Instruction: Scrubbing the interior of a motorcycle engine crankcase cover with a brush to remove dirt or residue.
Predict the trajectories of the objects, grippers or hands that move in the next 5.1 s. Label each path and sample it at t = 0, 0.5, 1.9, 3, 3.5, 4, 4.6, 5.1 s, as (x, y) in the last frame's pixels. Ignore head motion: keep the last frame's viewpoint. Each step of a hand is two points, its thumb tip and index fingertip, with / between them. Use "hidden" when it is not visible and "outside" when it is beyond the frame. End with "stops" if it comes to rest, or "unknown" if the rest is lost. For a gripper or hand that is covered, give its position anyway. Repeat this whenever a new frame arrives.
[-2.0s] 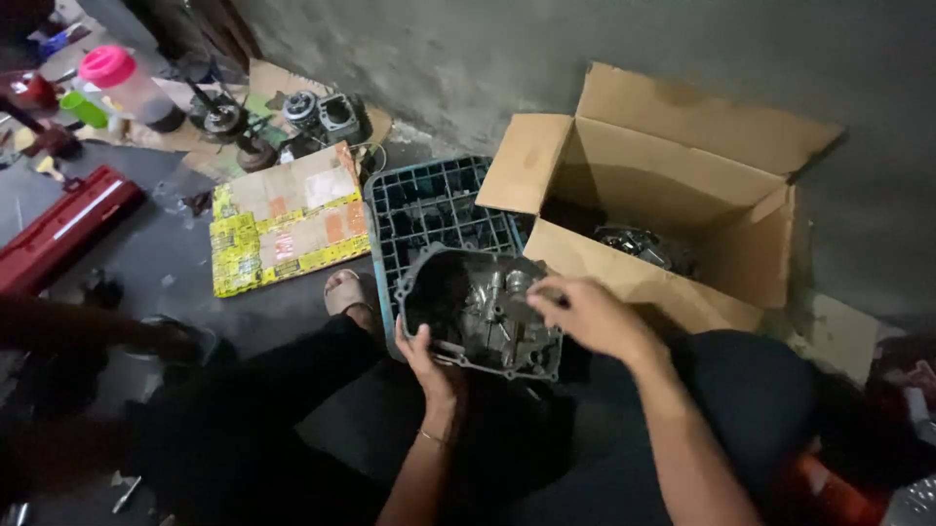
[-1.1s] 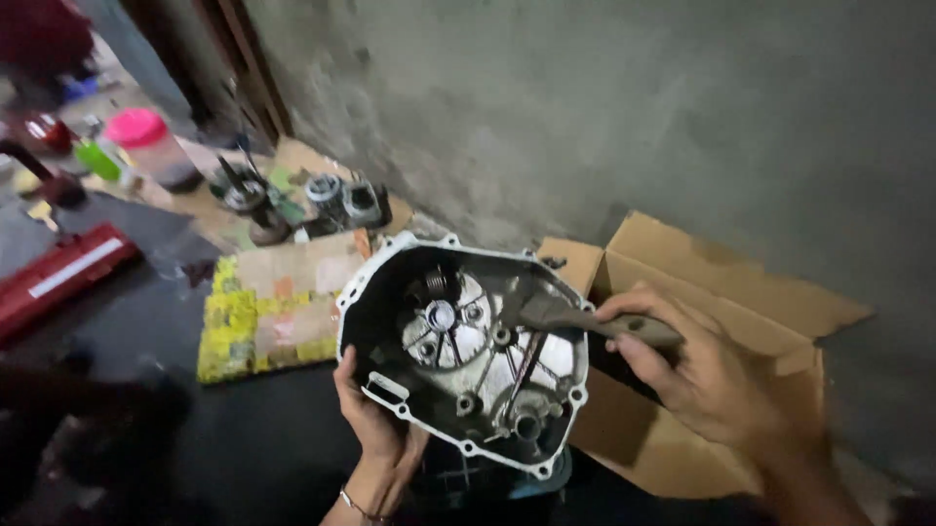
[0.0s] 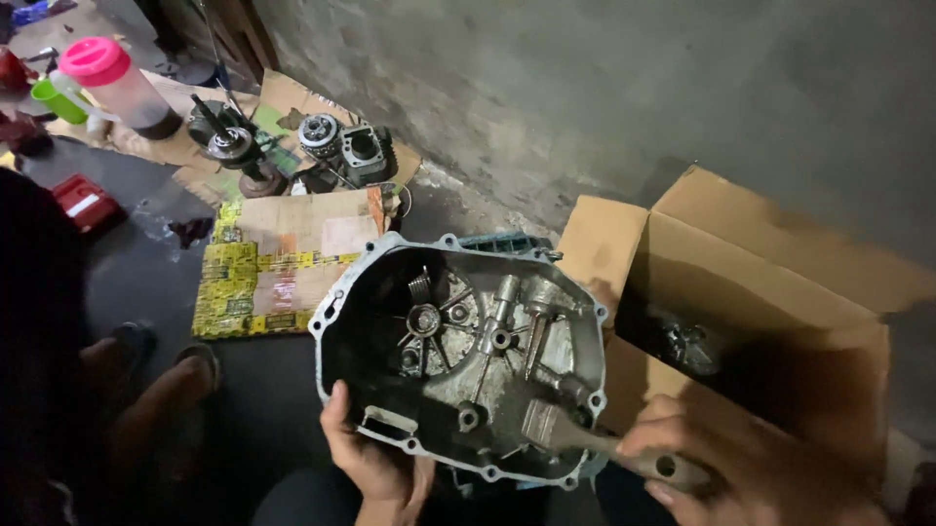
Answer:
metal crankcase cover: (461, 359) (484, 366) (490, 371) (489, 379) (526, 401) (542, 419) (551, 420) (520, 395)
wooden-handled brush: (607, 446) (634, 418) (640, 432) (631, 379) (588, 356) (589, 413) (586, 384) (595, 396)
left hand: (337, 386)/(364, 335) (372, 387)/(395, 350) (396, 387)/(413, 357) (408, 391)/(385, 337) (437, 389)/(440, 355) (446, 419)/(468, 394) (467, 418)/(479, 397) (461, 401)/(426, 352)
right hand: (657, 496)/(625, 459) (661, 465)/(633, 421) (666, 473)/(643, 433) (665, 444)/(636, 384) (631, 414)/(605, 375) (667, 457)/(627, 418) (631, 443)/(607, 397) (628, 429)/(606, 395)

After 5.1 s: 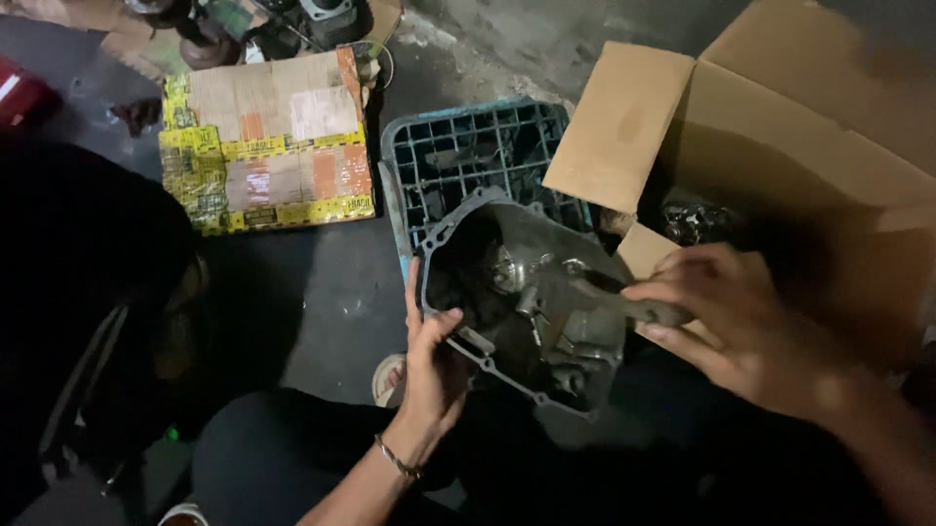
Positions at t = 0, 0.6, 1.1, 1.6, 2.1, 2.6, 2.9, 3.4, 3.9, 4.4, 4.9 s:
metal crankcase cover: (526, 302) (508, 305) (512, 309) (526, 296) (525, 296) (523, 300) (527, 300) (513, 305) (511, 308) (513, 317) (515, 316)
wooden-handled brush: (617, 302) (562, 321) (542, 265) (572, 263) (573, 269) (593, 257) (596, 292) (587, 276) (534, 318) (519, 286) (514, 294)
left hand: (457, 313)/(415, 256) (436, 273)/(403, 241) (456, 289)/(426, 248) (476, 246)/(464, 200) (465, 242)/(440, 186) (450, 257)/(445, 207) (497, 237)/(457, 192) (455, 215)/(456, 213) (467, 198)/(468, 231) (476, 198)/(477, 237) (480, 195)/(483, 233)
right hand: (655, 339)/(631, 302) (604, 356)/(574, 328) (542, 280)/(543, 254) (560, 265)/(561, 252) (566, 276)/(562, 265) (612, 284)/(592, 256) (603, 312)/(581, 282) (599, 297)/(584, 270) (555, 338)/(538, 313) (527, 305)/(515, 282) (533, 314)/(517, 298)

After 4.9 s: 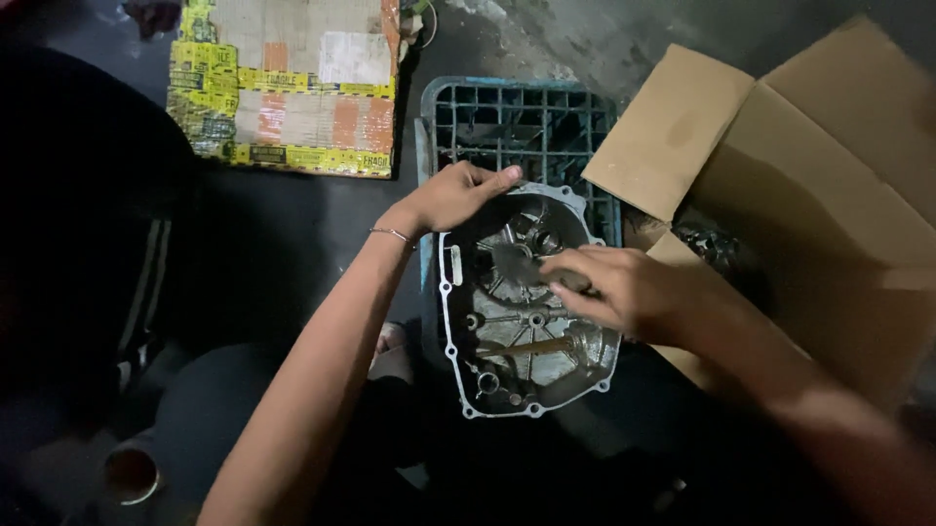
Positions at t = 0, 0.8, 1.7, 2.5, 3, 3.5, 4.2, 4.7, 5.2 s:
metal crankcase cover: (526, 300) (554, 295) (566, 296) (589, 328) (586, 296) (603, 266) (626, 239) (646, 259) (641, 252)
wooden-handled brush: (541, 273) (595, 289) (704, 347) (690, 288) (722, 282) (714, 282) (664, 219) (658, 226) (671, 232)
left hand: (517, 167)/(507, 209) (519, 222)/(480, 191) (486, 338)/(456, 294) (507, 345)/(462, 300) (492, 307)/(470, 268) (515, 264)/(506, 242) (532, 245)/(529, 229) (547, 240)/(544, 218) (553, 246)/(542, 212)
right hand: (559, 296)/(542, 278) (599, 312)/(588, 278) (700, 357)/(684, 323) (708, 309)/(678, 284) (743, 295)/(722, 270) (733, 301)/(713, 262) (687, 237)/(675, 203) (688, 257)/(670, 225) (705, 259)/(685, 229)

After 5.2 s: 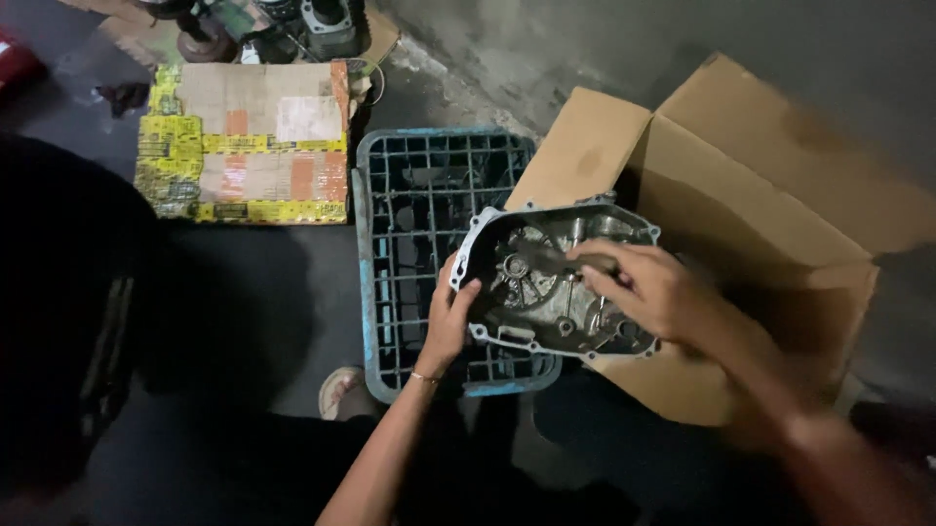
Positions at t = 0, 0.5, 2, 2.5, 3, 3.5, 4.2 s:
wooden-handled brush: (563, 262) (595, 272) (573, 282) (568, 285) (585, 259) (555, 287) (548, 278)
right hand: (592, 283)/(576, 258) (605, 281)/(589, 269) (597, 298)/(586, 278) (568, 298)/(571, 277) (581, 269)/(583, 249) (559, 293)/(559, 279) (574, 295)/(562, 277)

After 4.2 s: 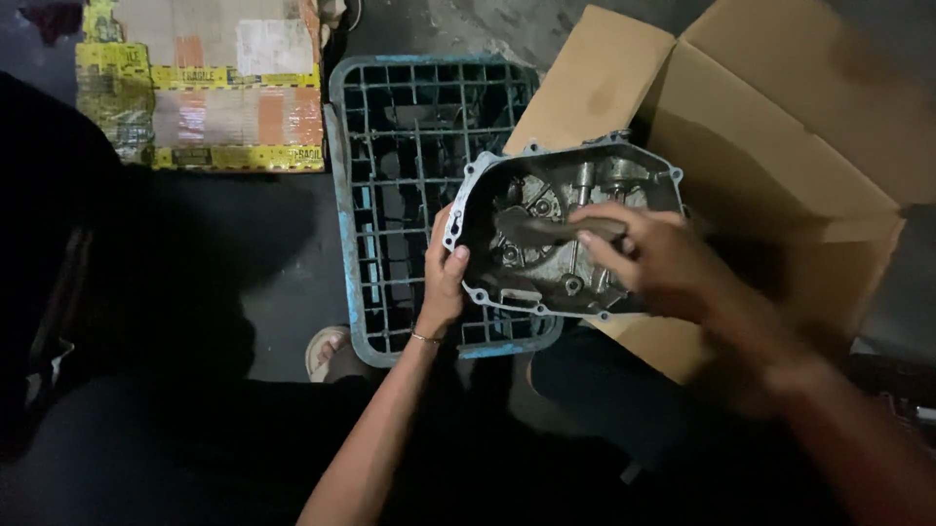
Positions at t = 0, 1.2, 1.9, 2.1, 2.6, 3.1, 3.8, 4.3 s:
wooden-handled brush: (559, 229) (670, 196) (630, 227) (627, 232) (592, 229) (589, 227) (685, 236) (666, 249)
right hand: (589, 249)/(574, 228) (672, 213)/(662, 212) (656, 231)/(636, 220) (630, 237)/(623, 222) (594, 247)/(594, 228) (588, 246)/(584, 233) (690, 229)/(684, 238) (660, 244)/(675, 240)

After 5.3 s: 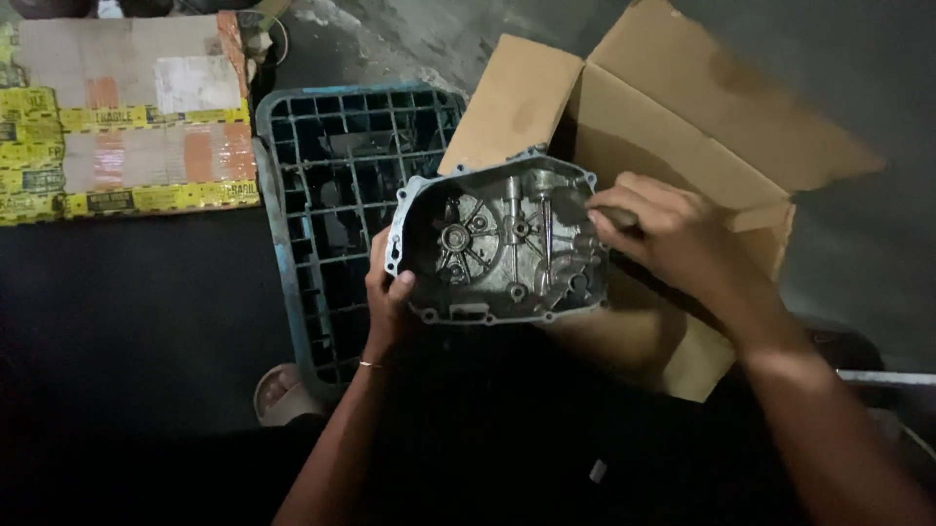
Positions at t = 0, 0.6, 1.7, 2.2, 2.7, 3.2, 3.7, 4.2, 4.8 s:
wooden-handled brush: (600, 213) (603, 222) (572, 207) (576, 238) (558, 217) (566, 206) (531, 234) (538, 223) (583, 177)
right hand: (581, 219)/(595, 216) (600, 217)/(599, 214) (573, 220)/(575, 199) (558, 218)/(569, 218) (567, 227)/(559, 208) (593, 216)/(577, 200) (544, 249)/(525, 222) (541, 231)/(535, 212) (585, 173)/(586, 168)

